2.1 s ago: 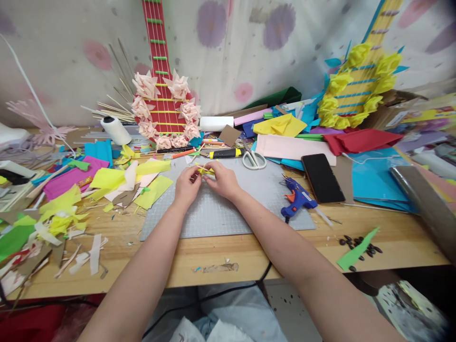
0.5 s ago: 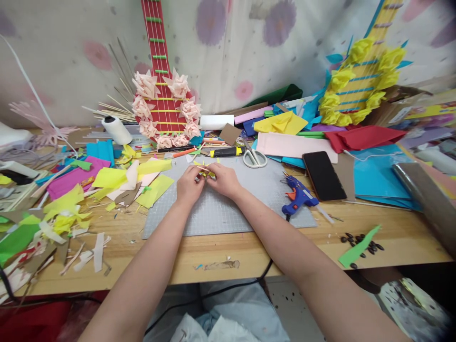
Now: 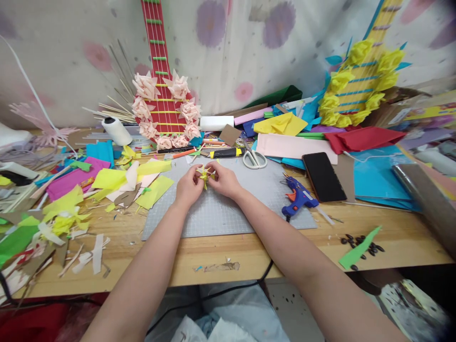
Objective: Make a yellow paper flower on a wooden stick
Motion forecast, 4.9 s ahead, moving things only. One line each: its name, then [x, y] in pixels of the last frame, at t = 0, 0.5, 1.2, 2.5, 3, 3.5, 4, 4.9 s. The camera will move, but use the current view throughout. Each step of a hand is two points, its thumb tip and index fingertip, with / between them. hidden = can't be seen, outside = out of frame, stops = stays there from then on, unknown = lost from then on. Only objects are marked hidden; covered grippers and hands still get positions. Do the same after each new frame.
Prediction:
left hand: [200, 180]/[203, 167] [198, 181]/[199, 167] [201, 182]/[200, 165] [207, 178]/[197, 168] [206, 178]/[195, 172] [204, 180]/[196, 171] [204, 181]/[198, 171] [200, 177]/[193, 170]
right hand: [210, 179]/[205, 169] [207, 176]/[203, 171] [209, 175]/[205, 168] [209, 173]/[209, 167] [209, 176]/[208, 168] [208, 180]/[206, 173] [212, 172]/[210, 173] [206, 171]/[212, 181]

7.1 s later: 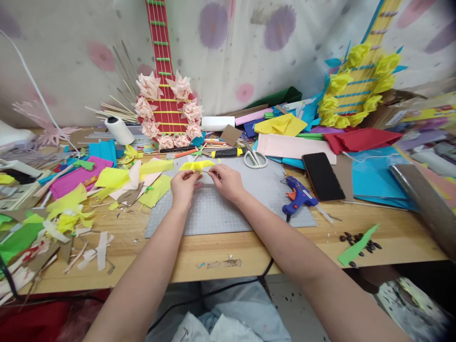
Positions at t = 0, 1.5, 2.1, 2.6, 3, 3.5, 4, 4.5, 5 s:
right hand: [209, 173]/[209, 175] [206, 177]/[211, 158] [210, 170]/[213, 165] [203, 183]/[211, 181] [203, 181]/[213, 184] [205, 177]/[213, 185] [207, 178]/[213, 180] [207, 176]/[210, 169] [212, 170]/[213, 165]

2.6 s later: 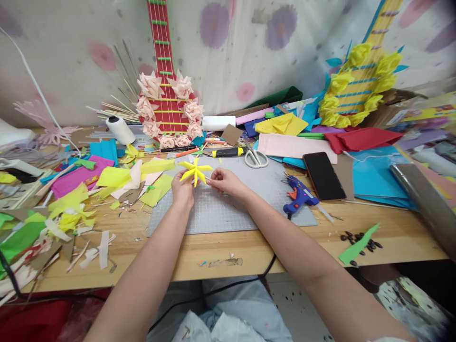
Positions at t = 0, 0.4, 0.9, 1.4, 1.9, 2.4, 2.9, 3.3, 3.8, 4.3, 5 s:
left hand: [197, 171]/[190, 171] [199, 172]/[192, 170] [199, 171]/[193, 169] [196, 171]/[192, 170] [198, 171]/[197, 170] [203, 171]/[199, 172] [197, 167]/[194, 172] stops
right hand: [204, 182]/[212, 180] [204, 181]/[214, 183] [206, 177]/[214, 184] [208, 178]/[214, 180] [208, 175]/[211, 169] [214, 169]/[214, 164] [203, 181]/[213, 183] [205, 179]/[214, 182] [207, 176]/[216, 182] [209, 174]/[215, 183] [212, 173]/[216, 185]

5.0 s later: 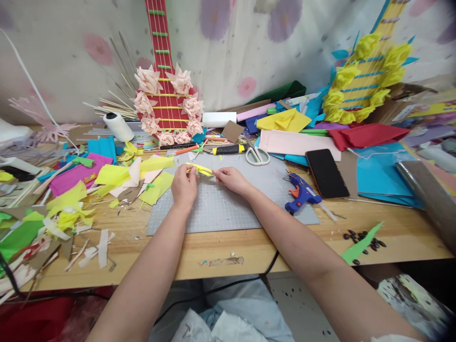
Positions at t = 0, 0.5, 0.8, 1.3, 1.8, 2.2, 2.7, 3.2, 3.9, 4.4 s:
right hand: [212, 171]/[216, 183] [213, 170]/[216, 180] [212, 173]/[217, 173] [209, 175]/[214, 173] [206, 179]/[209, 177] [209, 173]/[214, 173] [209, 173]/[215, 175] stops

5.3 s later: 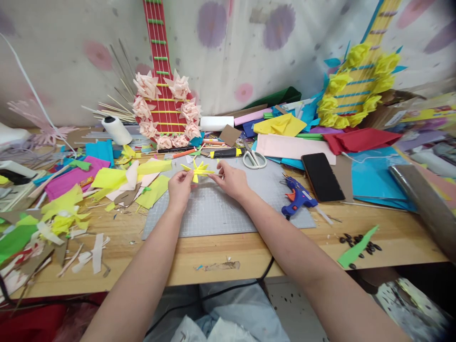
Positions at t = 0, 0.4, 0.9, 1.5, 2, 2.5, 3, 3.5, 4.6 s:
yellow paper flower on a wooden stick: [197, 172] [199, 173] [201, 177] [202, 181] [203, 181] [202, 182] [202, 182] [203, 181] [202, 174]
left hand: [194, 170]/[194, 176] [195, 170]/[194, 176] [198, 175]/[196, 173] [198, 178]/[197, 179] [198, 177]/[197, 178] stops
right hand: [210, 175]/[215, 170] [208, 176]/[205, 171] [208, 177]/[207, 176] [207, 180]/[208, 179] [209, 179]/[210, 180] [206, 180]/[209, 181] [207, 180]/[207, 181] [208, 179]/[208, 180] [210, 174]/[208, 174]

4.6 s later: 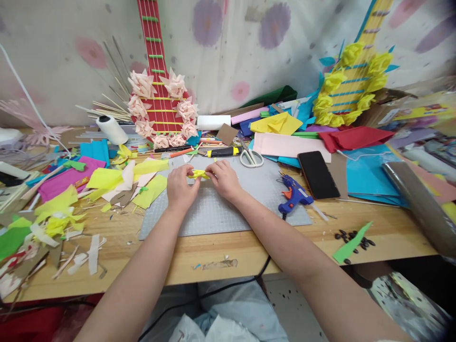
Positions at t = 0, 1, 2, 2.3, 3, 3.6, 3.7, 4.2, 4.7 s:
yellow paper flower on a wooden stick: [199, 174] [195, 172] [203, 165] [203, 169] [201, 172] [204, 171] stops
left hand: [199, 178]/[193, 169] [191, 177]/[181, 172] [192, 175]/[183, 166] [202, 178]/[195, 168] [202, 180]/[197, 166] [202, 177]/[201, 165] stops
right hand: [207, 173]/[206, 174] [202, 181]/[206, 179] [211, 174]/[212, 176] [211, 175]/[213, 176] [205, 179]/[202, 171] stops

